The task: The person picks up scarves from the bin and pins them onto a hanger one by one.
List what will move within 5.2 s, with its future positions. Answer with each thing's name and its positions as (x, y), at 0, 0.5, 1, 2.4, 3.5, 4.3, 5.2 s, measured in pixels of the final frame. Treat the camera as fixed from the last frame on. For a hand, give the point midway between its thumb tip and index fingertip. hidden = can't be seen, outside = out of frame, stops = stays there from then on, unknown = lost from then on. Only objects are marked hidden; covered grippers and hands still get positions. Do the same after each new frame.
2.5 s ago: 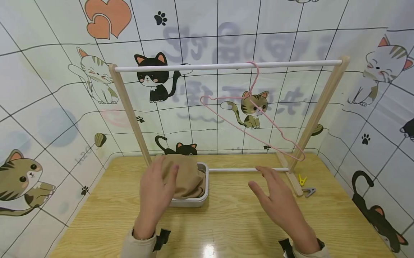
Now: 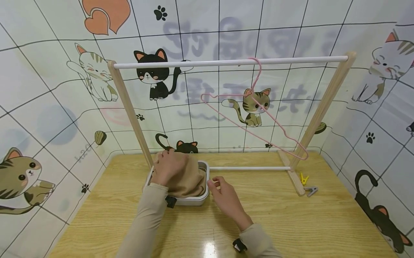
tan scarf: (186, 177) (185, 177) (186, 178) (181, 168) (176, 166) (175, 170) (175, 171)
left hand: (182, 153) (184, 158) (180, 159) (171, 146) (161, 147) (158, 154) (158, 155)
right hand: (212, 180) (208, 181) (207, 183) (207, 183) (207, 185) (207, 184) (219, 173)

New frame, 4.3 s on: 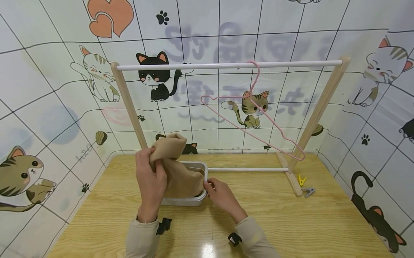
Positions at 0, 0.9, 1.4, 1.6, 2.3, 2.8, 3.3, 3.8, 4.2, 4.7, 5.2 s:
right hand: (206, 184) (218, 173) (231, 168) (237, 167) (260, 159) (275, 156) (294, 150) (306, 146) (304, 144) (298, 143) (290, 144)

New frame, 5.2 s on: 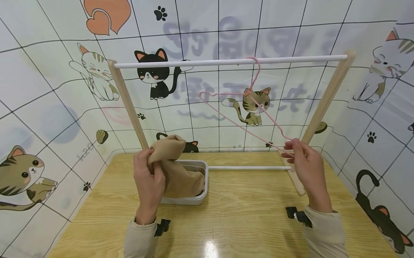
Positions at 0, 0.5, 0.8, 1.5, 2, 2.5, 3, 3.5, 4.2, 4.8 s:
pink wire hanger: (250, 112) (249, 111) (247, 111) (245, 112) (242, 114) (242, 112) (242, 111) (244, 109) (236, 117) (226, 125)
right hand: (292, 143) (288, 141) (285, 141) (280, 146) (280, 145) (281, 145) (281, 146) (281, 146) (279, 150) (272, 160)

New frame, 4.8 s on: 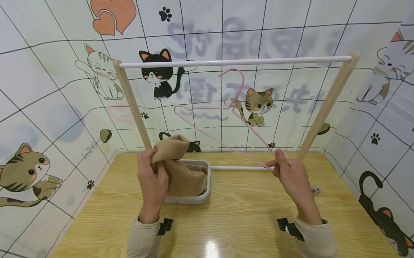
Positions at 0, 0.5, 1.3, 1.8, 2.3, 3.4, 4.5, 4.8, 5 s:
tan scarf: (177, 168) (178, 167) (181, 164) (190, 162) (195, 162) (200, 159) stops
pink wire hanger: (229, 125) (221, 131) (211, 138) (206, 140) (200, 142) (192, 146) (184, 150) (188, 146) (189, 147)
left hand: (161, 153) (162, 153) (167, 142) (178, 139) (187, 135) (208, 129) (212, 121) (213, 125) (214, 130)
right hand: (274, 160) (267, 165) (258, 169) (255, 170) (252, 172) (243, 178) (238, 180) (243, 179) (246, 180)

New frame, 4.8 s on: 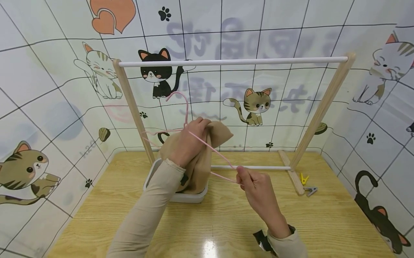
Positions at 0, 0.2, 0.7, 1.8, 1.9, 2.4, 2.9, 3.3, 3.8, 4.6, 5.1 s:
tan scarf: (199, 159) (200, 160) (200, 164) (197, 172) (195, 172) (192, 172) (188, 171) (186, 171) (187, 171) (188, 170) (192, 167)
pink wire hanger: (186, 145) (188, 145) (188, 146) (189, 148) (190, 148) (193, 146) (194, 146) (197, 145) (200, 144) (201, 144) (208, 141)
left hand: (211, 125) (212, 129) (214, 138) (211, 148) (209, 149) (196, 153) (184, 155) (162, 158) (159, 168) (155, 170) (155, 170)
right hand: (241, 178) (244, 178) (245, 178) (247, 177) (246, 177) (250, 176) (252, 175) (256, 175) (259, 173) (260, 172) (265, 170)

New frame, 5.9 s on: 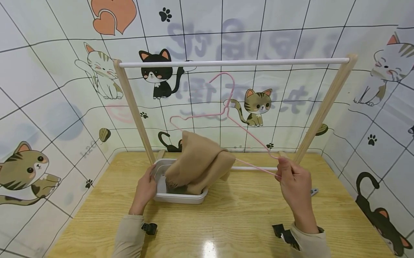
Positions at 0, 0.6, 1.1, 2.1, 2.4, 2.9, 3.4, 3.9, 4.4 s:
tan scarf: (200, 163) (211, 157) (220, 153) (251, 170) (250, 175) (248, 179) (266, 179) (259, 196) (245, 196)
pink wire hanger: (224, 133) (243, 126) (261, 122) (292, 135) (286, 141) (282, 146) (308, 140) (273, 150) (252, 149)
left hand: (155, 170) (155, 170) (155, 171) (155, 171) (153, 170) (153, 170) (153, 171) (156, 169) (171, 164)
right hand: (282, 167) (306, 169) (326, 171) (365, 178) (360, 180) (356, 181) (380, 185) (354, 184) (329, 179)

